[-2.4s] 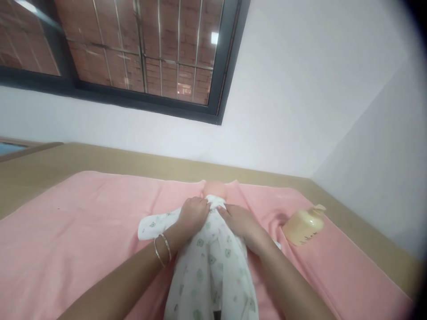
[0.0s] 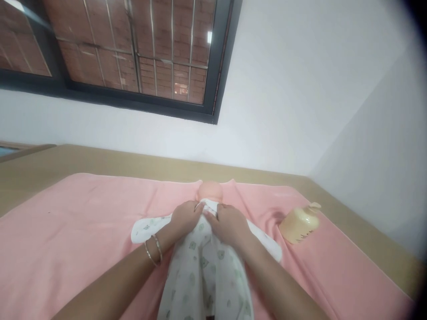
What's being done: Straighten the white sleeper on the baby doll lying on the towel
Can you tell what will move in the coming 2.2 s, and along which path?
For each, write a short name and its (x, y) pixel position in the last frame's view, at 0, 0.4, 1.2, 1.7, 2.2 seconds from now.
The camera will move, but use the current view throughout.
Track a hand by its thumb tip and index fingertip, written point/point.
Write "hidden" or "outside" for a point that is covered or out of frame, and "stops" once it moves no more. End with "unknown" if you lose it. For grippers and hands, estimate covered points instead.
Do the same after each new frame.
right hand: (208, 207)/(217, 212) (213, 202)/(217, 212) stops

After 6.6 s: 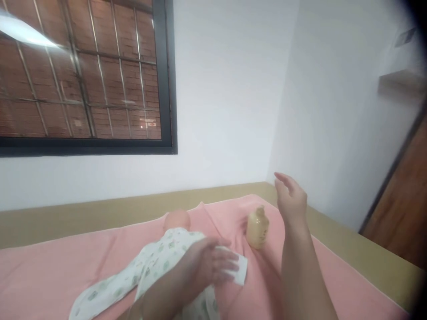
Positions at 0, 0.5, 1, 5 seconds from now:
left hand: (221, 239)/(233, 247) (241, 206)/(256, 216) (240, 206)/(254, 214) (136, 220)/(159, 210)
right hand: (277, 181)/(274, 174) (252, 199)/(252, 205) (253, 199)/(249, 195) (160, 266)/(151, 236)

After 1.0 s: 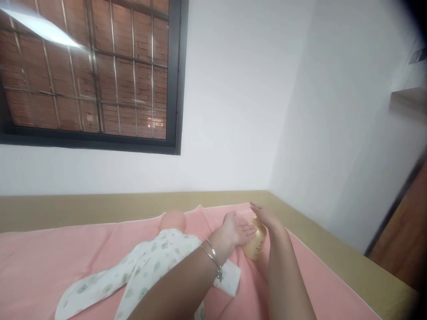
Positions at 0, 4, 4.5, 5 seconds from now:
baby doll in white patterned sleeper: (160, 268) (160, 268) (160, 268) (154, 283)
left hand: (237, 213)/(251, 223) (131, 217)/(155, 209) (157, 257)/(164, 228) (184, 308)/(183, 317)
right hand: (251, 207)/(247, 202) (149, 266)/(143, 235) (166, 234)/(165, 216) (146, 268)/(136, 267)

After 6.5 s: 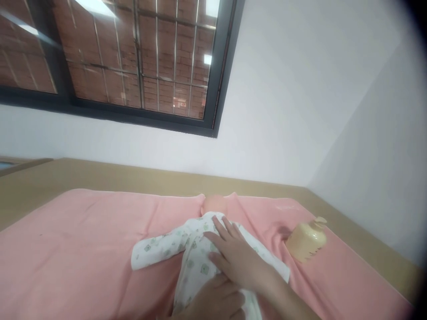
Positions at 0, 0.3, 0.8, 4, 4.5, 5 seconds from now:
left hand: (240, 304)/(232, 318) (243, 305)/(236, 309) (241, 304)/(239, 305) unknown
right hand: (211, 252)/(205, 233) (222, 251)/(218, 225) (214, 245)/(209, 223) (205, 257)/(197, 234) (204, 252)/(194, 242) (214, 231)/(208, 219)

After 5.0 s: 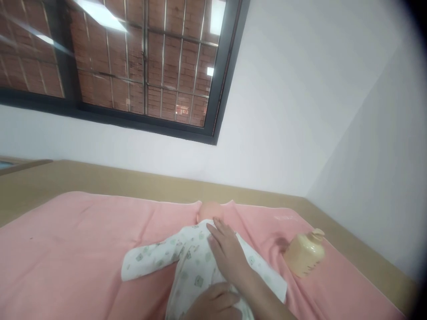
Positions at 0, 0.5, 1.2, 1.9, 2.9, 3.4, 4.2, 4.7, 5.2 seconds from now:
baby doll in white patterned sleeper: (207, 270) (206, 272) (209, 274) (208, 272) (208, 276) (207, 275) (208, 276) stops
right hand: (210, 241)/(205, 228) (206, 257)/(206, 234) (207, 249)/(204, 231) (202, 255)/(206, 230) (195, 275)/(195, 244) (201, 261)/(204, 235) (202, 264)/(202, 242) (205, 265)/(208, 238) (201, 254)/(196, 235)

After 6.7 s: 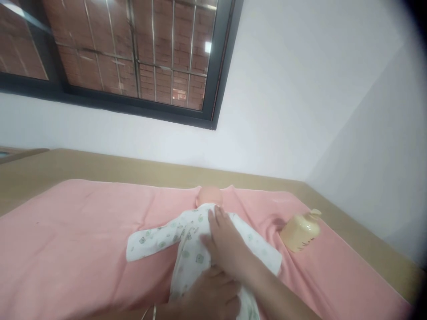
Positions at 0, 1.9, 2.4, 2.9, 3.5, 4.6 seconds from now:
baby doll in white patterned sleeper: (207, 256) (199, 223) (203, 238) (206, 253) (208, 254) (211, 251)
left hand: (236, 297)/(228, 308) (199, 215)/(201, 215) (200, 212)/(202, 217) (203, 212)/(201, 218) (204, 213)/(202, 221) (205, 213)/(203, 222)

